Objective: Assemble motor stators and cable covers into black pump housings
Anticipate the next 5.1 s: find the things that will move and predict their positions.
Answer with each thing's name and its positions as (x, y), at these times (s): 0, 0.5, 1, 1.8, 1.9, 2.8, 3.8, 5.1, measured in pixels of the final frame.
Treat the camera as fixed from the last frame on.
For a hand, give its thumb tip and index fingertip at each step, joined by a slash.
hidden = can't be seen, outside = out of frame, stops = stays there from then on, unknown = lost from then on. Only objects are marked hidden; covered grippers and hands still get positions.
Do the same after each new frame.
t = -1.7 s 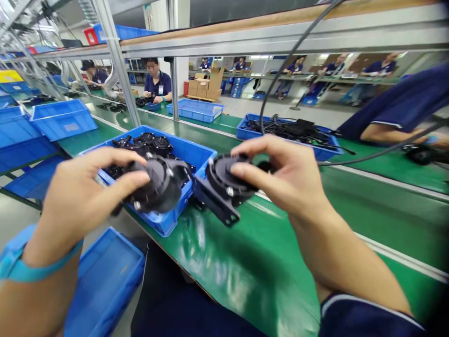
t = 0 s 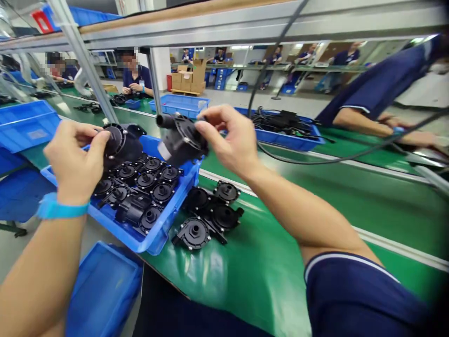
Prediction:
blue bin of pump housings: (130, 192) (130, 192) (130, 192) (118, 196) (118, 195) (97, 199) (29, 273) (37, 321)
black pump housing: (193, 233) (193, 233) (193, 233) (175, 263) (173, 264) (202, 219) hidden (203, 215)
black pump housing: (119, 145) (264, 322) outside stops
black pump housing: (184, 139) (258, 208) (243, 203) (251, 201) stops
black pump housing: (199, 200) (199, 200) (199, 200) (199, 200) (199, 200) (187, 200) hidden (186, 196)
left hand: (108, 135)/(101, 134) (241, 287)/(237, 291) (167, 263)/(154, 245) (76, 263)/(77, 256) (73, 264)/(77, 254) (109, 250)/(117, 233) unknown
right hand: (195, 120)/(196, 122) (267, 206)/(270, 207) (233, 214)/(230, 204) (184, 292)/(168, 267) (176, 300)/(158, 277) (190, 236)/(187, 214) (118, 194)/(113, 185) (110, 264)/(113, 257)

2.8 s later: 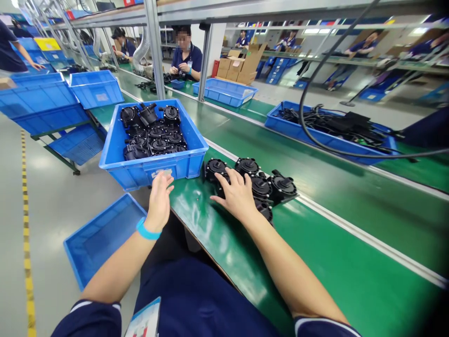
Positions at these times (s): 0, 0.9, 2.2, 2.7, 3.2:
blue bin of pump housings: (154, 140) (100, 182) (92, 221) (92, 227) (117, 214)
right hand: (214, 195)/(215, 176) (163, 147)/(161, 139) (139, 207)/(141, 204) (138, 212)/(141, 208) (228, 254)/(223, 248)

